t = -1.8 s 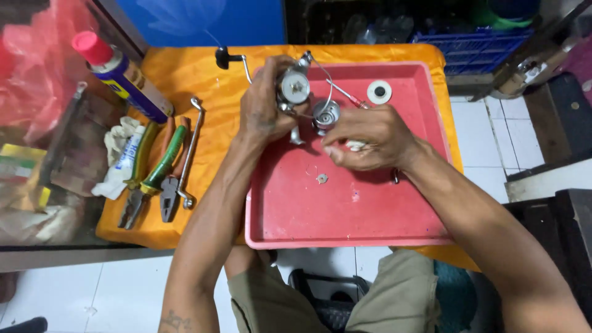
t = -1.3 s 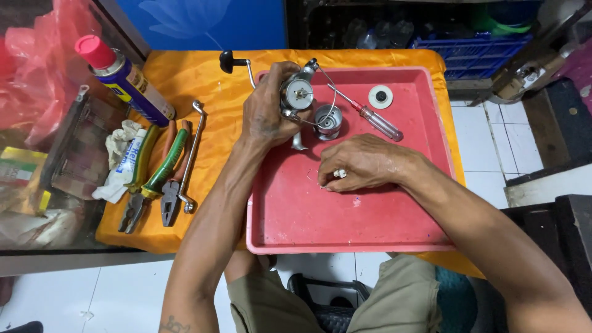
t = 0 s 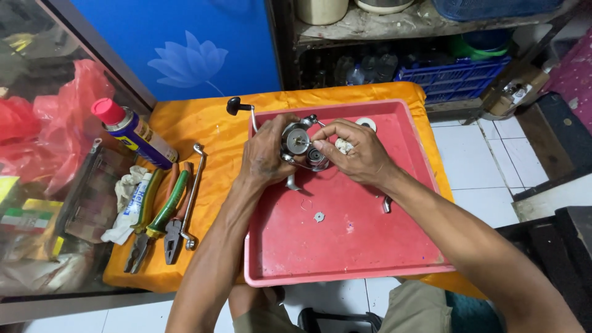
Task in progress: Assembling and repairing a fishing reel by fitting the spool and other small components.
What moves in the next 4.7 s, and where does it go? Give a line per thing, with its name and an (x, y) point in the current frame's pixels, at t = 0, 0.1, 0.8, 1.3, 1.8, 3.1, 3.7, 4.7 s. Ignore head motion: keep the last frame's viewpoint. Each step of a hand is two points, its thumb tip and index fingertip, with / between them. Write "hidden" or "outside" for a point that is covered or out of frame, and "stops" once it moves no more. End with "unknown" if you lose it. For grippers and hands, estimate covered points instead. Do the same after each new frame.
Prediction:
crumpled white tissue wad: (343, 145) (344, 146) (344, 147) (339, 156) (336, 157) (335, 159) (338, 156) (331, 153)
right hand: (316, 144)/(313, 140) (315, 144)/(313, 141) (318, 149)/(314, 140) (312, 148)/(302, 143) (312, 150)/(306, 144) (306, 156)/(304, 145) (315, 150)/(312, 150) (311, 147)/(309, 141)

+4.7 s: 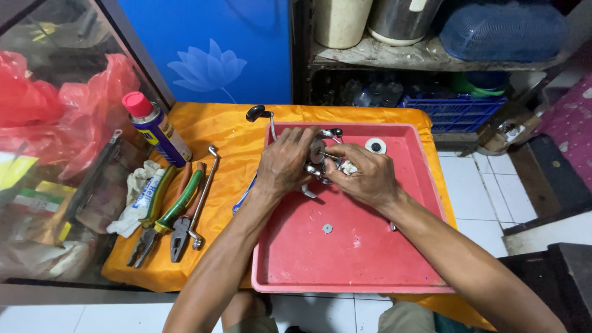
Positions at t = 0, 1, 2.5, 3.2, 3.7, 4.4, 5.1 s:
silver spinning fishing reel: (314, 153) (300, 142) (311, 156) stops
small grey toothed washer: (327, 228) (326, 229) (331, 154) (329, 157) (329, 161) hidden hidden
crumpled white tissue wad: (348, 167) (340, 213) (362, 163) (362, 165) (360, 164) (357, 171) (355, 171)
left hand: (310, 172)/(317, 130) (308, 151)/(296, 121) (318, 170)/(316, 134) (320, 173)/(319, 137) (321, 174)/(320, 136) (322, 173)/(320, 137) (326, 172)/(321, 138)
right hand: (329, 160)/(328, 154) (333, 232)/(325, 226) (338, 153)/(330, 149) (338, 155)/(329, 152) (335, 157)/(328, 154) (337, 160)/(327, 161) (336, 159)/(326, 154)

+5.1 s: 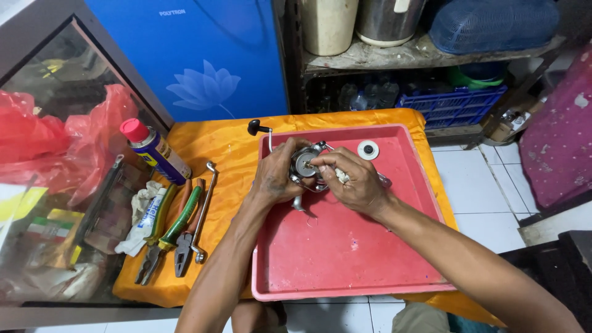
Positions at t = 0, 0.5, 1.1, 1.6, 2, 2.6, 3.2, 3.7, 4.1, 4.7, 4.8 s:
silver spinning fishing reel: (305, 165) (305, 166) (265, 136) (265, 137) (269, 138) (271, 138) (272, 139) (274, 139) (275, 139) (297, 152) (299, 154)
small grey toothed washer: hidden hidden (308, 190) (308, 190) (307, 196) (307, 200) (305, 202) (307, 200) (308, 186) (314, 154) (311, 155)
crumpled white tissue wad: (341, 175) (334, 178) (345, 175) (324, 197) (326, 196) (324, 197) (326, 200) (324, 199) (330, 186) (349, 163) (348, 161)
left hand: (317, 178)/(309, 145) (311, 184)/(308, 145) (281, 138)/(259, 119) (284, 137)/(256, 121) (287, 138)/(260, 122) (289, 140)/(263, 122) (291, 141)/(266, 124) (291, 142)/(266, 123) (294, 146)/(269, 123) (305, 165)/(295, 132) (306, 167)/(298, 133)
right hand: (321, 164)/(312, 161) (316, 172)/(308, 168) (319, 177)/(314, 173) (316, 197)/(311, 191) (315, 198)/(309, 195) (316, 202)/(314, 200) (314, 204)/(308, 198) (311, 205)/(308, 201) (313, 190)/(307, 187) (320, 159)/(314, 149) (319, 159)/(315, 150)

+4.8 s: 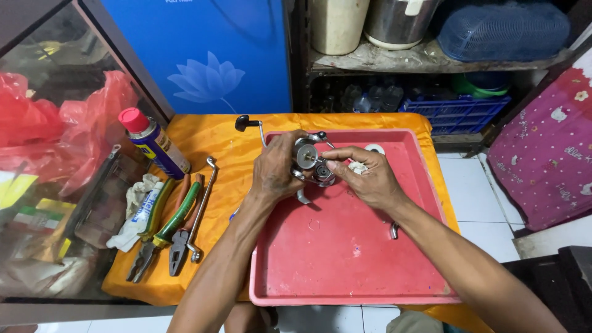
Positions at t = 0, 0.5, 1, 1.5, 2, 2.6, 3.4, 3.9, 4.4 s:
crumpled white tissue wad: (357, 167) (356, 168) (357, 168) (354, 168) (354, 172) (351, 175) (349, 178) (350, 176) (346, 175)

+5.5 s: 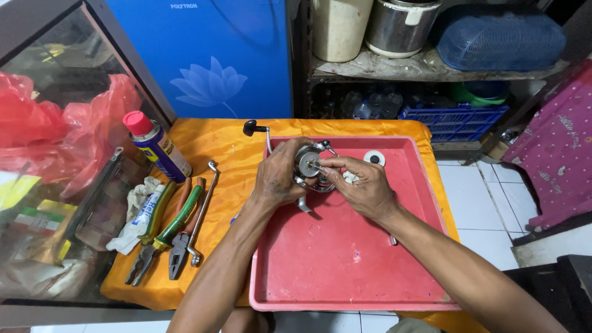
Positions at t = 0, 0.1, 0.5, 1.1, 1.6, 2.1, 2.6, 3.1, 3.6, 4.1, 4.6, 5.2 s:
left hand: (320, 178)/(311, 142) (321, 179)/(311, 142) (318, 177)/(309, 142) (317, 180)/(312, 142) (312, 183)/(314, 145) (314, 181)/(313, 143) (315, 181)/(313, 145) (314, 185)/(313, 148) (311, 186)/(314, 148) (306, 187)/(314, 148) (305, 185)/(314, 145) (312, 181)/(311, 144)
right hand: (324, 171)/(319, 163) (324, 169)/(319, 161) (325, 171)/(321, 165) (325, 174)/(320, 167) (324, 176)/(319, 167) (321, 176)/(317, 166) (324, 178)/(320, 168) (325, 176)/(321, 171) (322, 178)/(321, 172) (330, 175)/(326, 179) (328, 173)/(327, 176) (322, 174)/(321, 169)

